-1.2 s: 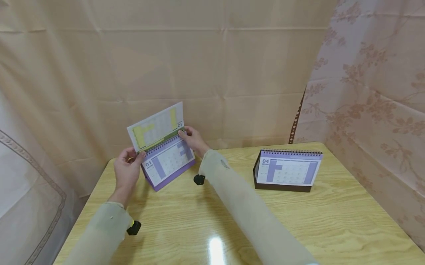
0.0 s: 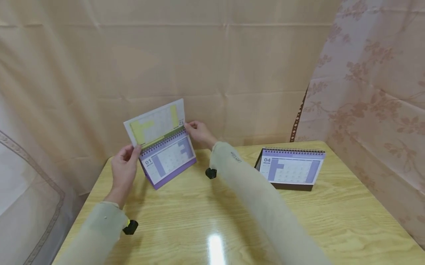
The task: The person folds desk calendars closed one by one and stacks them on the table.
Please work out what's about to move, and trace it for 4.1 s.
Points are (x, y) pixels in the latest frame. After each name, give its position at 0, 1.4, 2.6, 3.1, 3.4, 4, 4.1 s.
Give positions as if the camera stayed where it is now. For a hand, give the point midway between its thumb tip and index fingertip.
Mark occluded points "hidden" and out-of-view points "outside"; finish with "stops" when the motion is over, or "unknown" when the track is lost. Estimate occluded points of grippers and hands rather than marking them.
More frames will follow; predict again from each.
left hand: (140, 146) (139, 148) (140, 151) (141, 152) stops

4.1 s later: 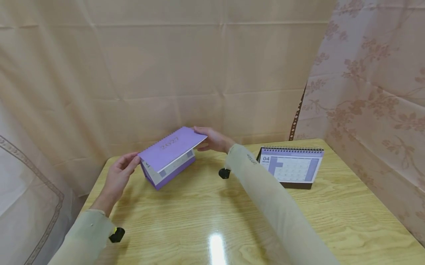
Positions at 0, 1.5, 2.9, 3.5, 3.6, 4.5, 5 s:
right hand: (191, 129) (185, 139) (181, 129) (176, 132) stops

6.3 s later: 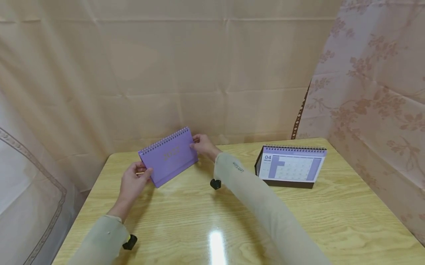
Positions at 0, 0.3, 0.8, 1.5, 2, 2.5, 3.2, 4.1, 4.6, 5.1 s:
purple 2027 desk calendar: (169, 157) (168, 157) (170, 157) (185, 156) (210, 167) (217, 174) (212, 176) (215, 181) (215, 182) (216, 184)
left hand: (150, 168) (151, 175) (150, 173) (158, 164) (181, 169) (189, 173) (187, 169) (191, 174) (192, 175) (194, 177)
right hand: (192, 144) (192, 145) (193, 146) (211, 149) (236, 158) (245, 161) (241, 160) (241, 164) (242, 166) (242, 168)

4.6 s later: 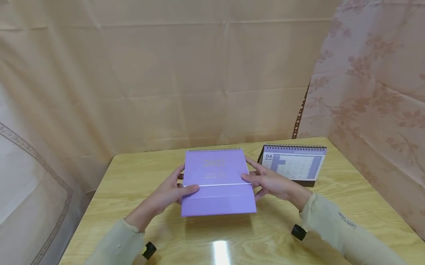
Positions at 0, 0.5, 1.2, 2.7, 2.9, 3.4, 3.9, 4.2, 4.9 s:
purple 2027 desk calendar: (217, 181) (218, 183) (217, 184) (217, 190) stops
left hand: (194, 174) (196, 176) (195, 177) (195, 186) (197, 186) (198, 184) (197, 185) stops
right hand: (243, 165) (243, 167) (240, 170) (237, 182) (237, 181) (239, 178) (238, 179) (239, 183) (238, 191)

